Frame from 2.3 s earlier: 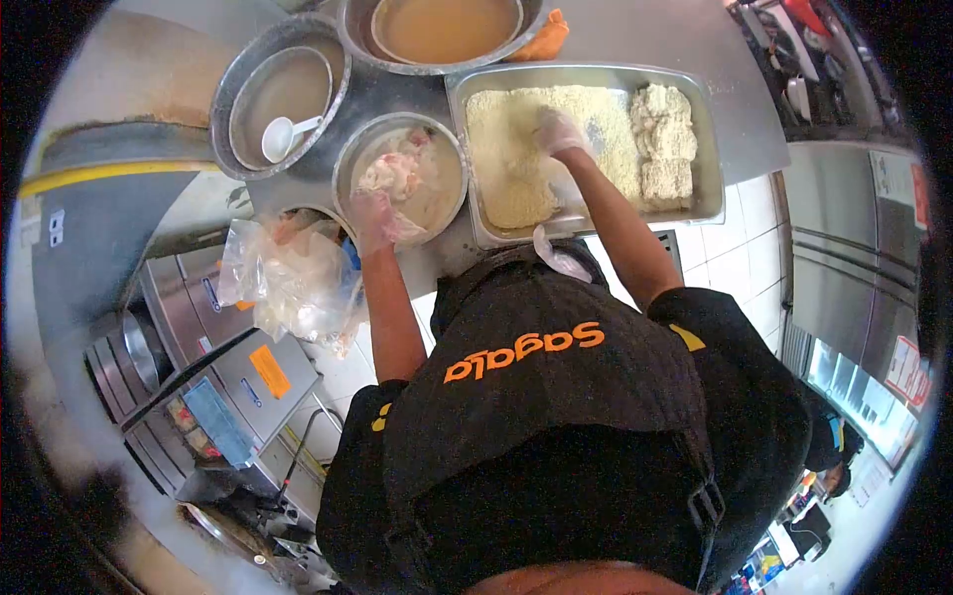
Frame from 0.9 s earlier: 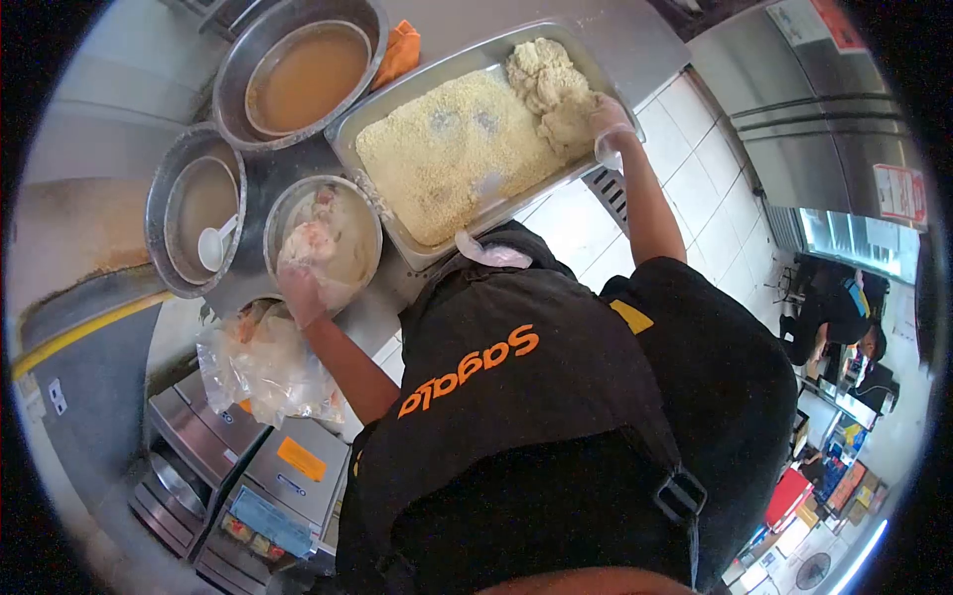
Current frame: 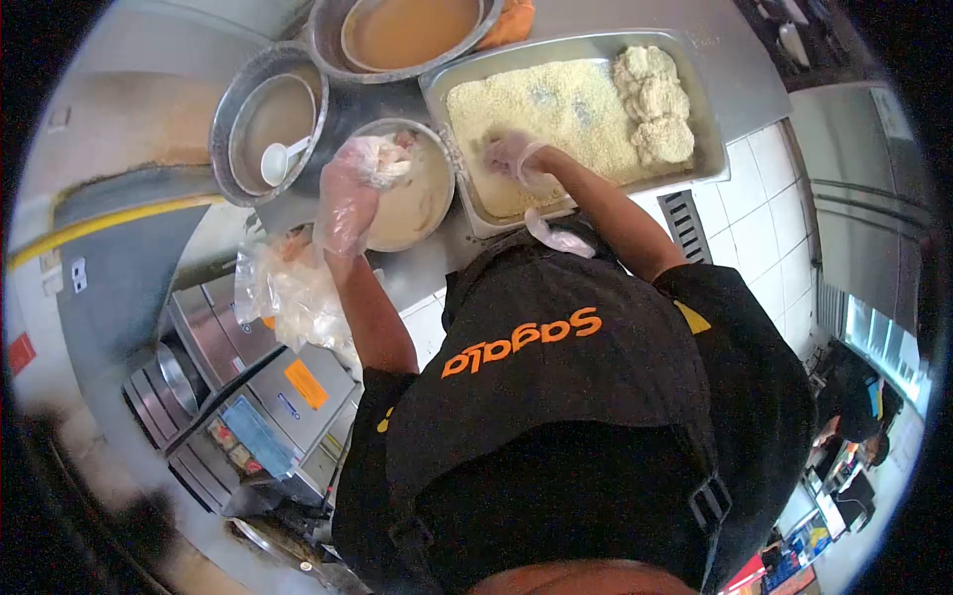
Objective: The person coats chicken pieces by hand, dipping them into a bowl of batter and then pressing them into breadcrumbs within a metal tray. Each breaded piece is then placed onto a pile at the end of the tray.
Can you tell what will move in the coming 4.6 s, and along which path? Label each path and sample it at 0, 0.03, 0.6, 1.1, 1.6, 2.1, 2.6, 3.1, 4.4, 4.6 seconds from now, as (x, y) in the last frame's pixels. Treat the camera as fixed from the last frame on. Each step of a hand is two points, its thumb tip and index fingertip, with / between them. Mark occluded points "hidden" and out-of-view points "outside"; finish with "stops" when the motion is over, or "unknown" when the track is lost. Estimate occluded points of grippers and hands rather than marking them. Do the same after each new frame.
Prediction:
chicken piece: (381, 159) (388, 154) (495, 137) (494, 132) (494, 132) (495, 135) (495, 137) (495, 126) (515, 123) (500, 129)
chicken piece: hidden hidden hidden hidden hidden (402, 180) (393, 178) (394, 173) (395, 176) (383, 180)
left hand: (391, 164)/(383, 152) (396, 160)/(386, 147) (477, 136)/(479, 131) (399, 184)/(384, 183) (436, 202)/(422, 199) (423, 190)/(419, 182) (389, 192)/(388, 173) (395, 182)/(389, 169) (396, 196)/(394, 192) (392, 195)/(388, 194)
right hand: (488, 153)/(483, 152) (494, 151)/(488, 149) (566, 101)/(569, 100) (559, 161)/(558, 157) (484, 173)/(475, 168) (487, 88)/(485, 81) (473, 148)/(478, 131) (473, 127)/(489, 111) (489, 175)/(485, 175) (499, 148)/(494, 139)

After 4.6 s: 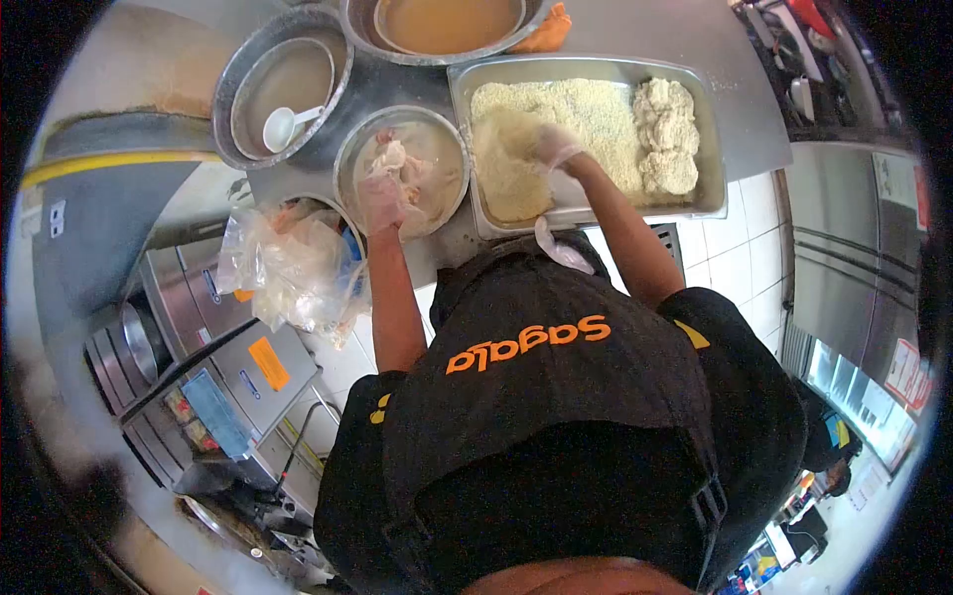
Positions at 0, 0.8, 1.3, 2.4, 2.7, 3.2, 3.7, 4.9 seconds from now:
chicken piece: (518, 134) (536, 146) (542, 135) (552, 112) (544, 132) (665, 111) (671, 99) (667, 98)
chicken piece: (392, 164) (397, 167) (401, 167) (396, 166) (387, 171) (384, 157) (376, 174) (512, 130)
left hand: (398, 181)/(394, 180) (406, 190)/(396, 178) (408, 188)/(402, 170) (395, 187)/(393, 170) (397, 200)/(395, 188) (390, 172)/(389, 167) (383, 185)/(378, 171) (506, 134)/(514, 123)
right hand: (514, 152)/(510, 143) (530, 161)/(533, 139) (562, 163)/(564, 155) (544, 110)/(552, 104) (537, 140)/(544, 132) (664, 120)/(663, 117) (647, 112)/(650, 109) (590, 113)/(596, 118)

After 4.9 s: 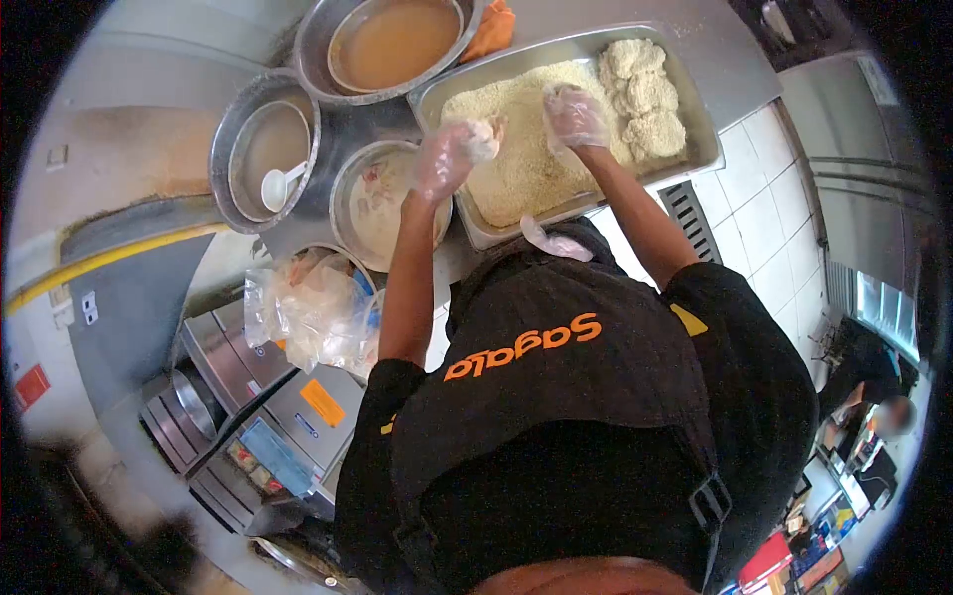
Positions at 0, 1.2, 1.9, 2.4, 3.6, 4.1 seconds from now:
chicken piece: (479, 138) (482, 143) (482, 143) (482, 143) (491, 145) (507, 166)
chicken piece: hidden hidden hidden hidden (385, 206) (360, 219)
left hand: (467, 146)/(471, 134) (335, 200)/(359, 173) (420, 220)/(415, 214) (425, 221)/(420, 217) (395, 203)/(387, 190) (369, 205)/(365, 195)
right hand: (549, 99)/(559, 102) (399, 257)/(418, 233) (548, 136)/(547, 120) (486, 195)/(480, 195) (465, 145)/(479, 133) (493, 171)/(490, 145)

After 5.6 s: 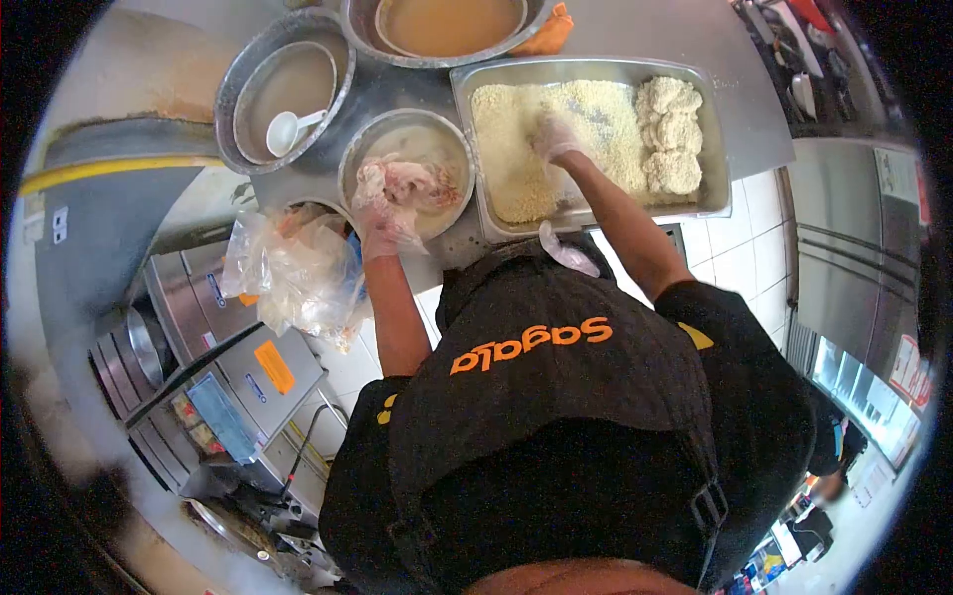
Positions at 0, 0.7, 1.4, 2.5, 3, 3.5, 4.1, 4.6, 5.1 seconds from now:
chicken piece: (545, 137) (560, 103) (577, 112) (573, 118) (568, 130) (677, 134) stops
chicken piece: (393, 181) (395, 172) (396, 181) (393, 174) (391, 176) (386, 175) (375, 168) (494, 110) (514, 135)
left hand: (394, 183)/(387, 169) (387, 167)/(388, 157) (402, 181)/(399, 172) (397, 195)/(397, 187) (389, 199)/(391, 193) (399, 173)/(397, 167) (400, 170)/(387, 163) (519, 107)/(518, 104) (437, 149)/(430, 139)
right hand: (531, 130)/(531, 125) (545, 105)/(550, 94) (555, 121)/(561, 115) (558, 113)/(567, 107) (587, 126)/(590, 114) (699, 139)/(699, 133) (490, 136)/(483, 130) (575, 125)/(571, 122) (573, 133)/(573, 129)

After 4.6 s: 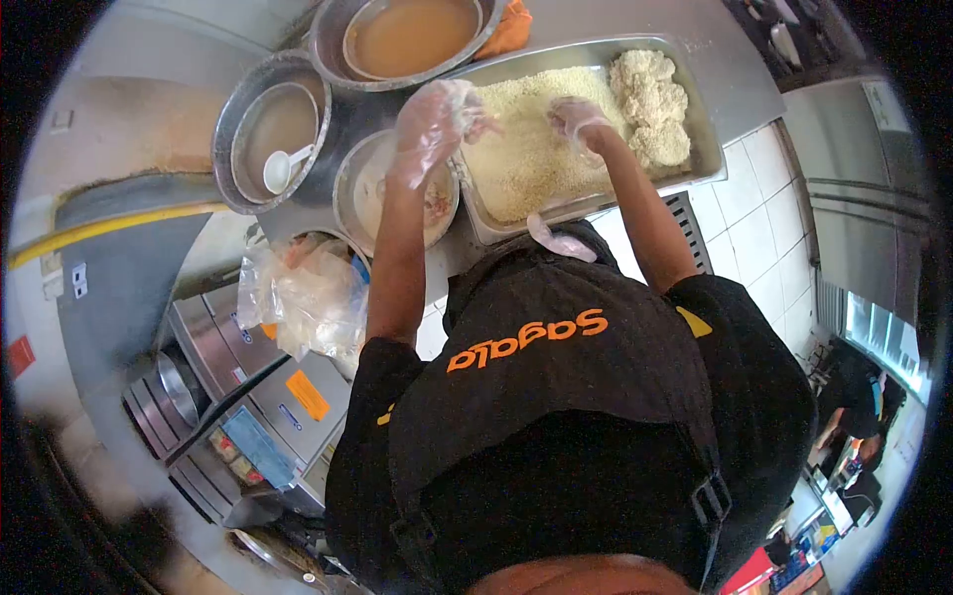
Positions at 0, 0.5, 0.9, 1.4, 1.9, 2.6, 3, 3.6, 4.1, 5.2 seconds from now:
chicken piece: (468, 116) (494, 137) (494, 137) (491, 141) (487, 145) (503, 143) (519, 142) (518, 117) (519, 129) (514, 143)
chicken piece: hidden hidden hidden (431, 179) (403, 183) (390, 188) (385, 197) (388, 194) stops
left hand: (476, 108)/(476, 106) (412, 163)/(406, 154) (431, 212)/(422, 207) (437, 190)/(430, 189) (400, 199)/(399, 193) (399, 197)/(391, 184) (390, 196)/(390, 188) (398, 189)/(404, 188) (389, 195)/(381, 184) (386, 207)/(385, 201)
right hand: (552, 115)/(548, 113) (552, 124)/(552, 120) (533, 169)/(524, 162) (499, 134)/(490, 133) (468, 155)/(473, 134) (489, 162)/(492, 141) (517, 155)/(510, 137) (510, 189)/(510, 182) (506, 129)/(507, 120) (520, 143)/(517, 138)

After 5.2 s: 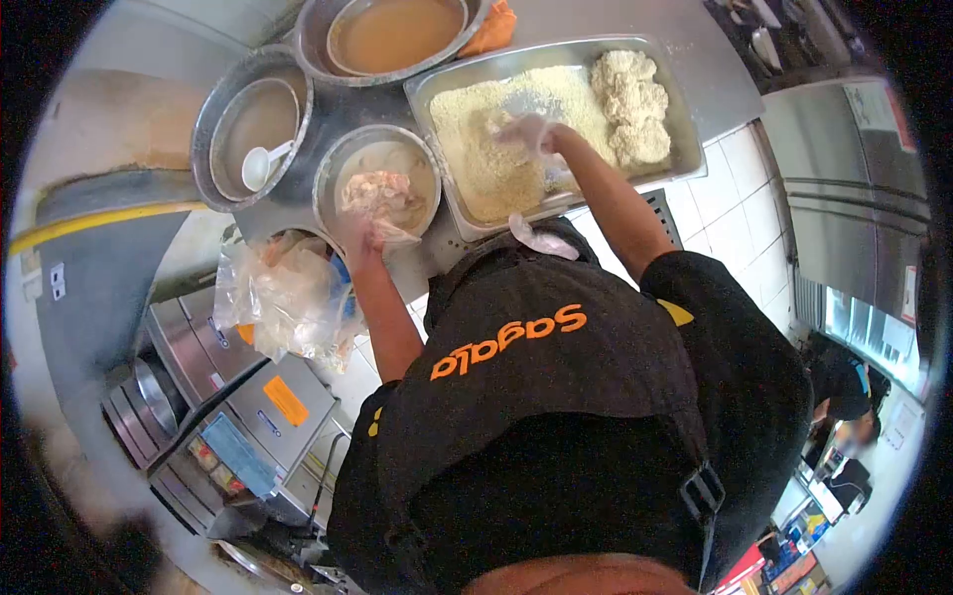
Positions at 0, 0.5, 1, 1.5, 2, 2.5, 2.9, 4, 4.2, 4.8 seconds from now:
chicken piece: (496, 140) (514, 122) (504, 121) (525, 105) (517, 125) (637, 135) stops
chicken piece: (374, 193) (372, 195) (378, 188) (379, 182) (366, 189) (351, 186) (348, 184) (479, 129) stops
left hand: (366, 203)/(365, 198) (364, 194)/(362, 187) (366, 194)/(371, 187) (380, 175)/(380, 162) (368, 178)/(369, 174) (361, 184)/(354, 177) (349, 200)/(347, 190) (403, 164)/(396, 157) (394, 194)/(382, 191) (418, 189)/(414, 195)
right hand: (501, 139)/(498, 135) (522, 157)/(514, 144) (488, 139)/(488, 132) (515, 96)/(520, 91) (530, 120)/(535, 101) (661, 129)/(662, 127) (508, 131)/(505, 121) (536, 108)/(539, 106) (528, 134)/(524, 133) (483, 191)/(456, 173)

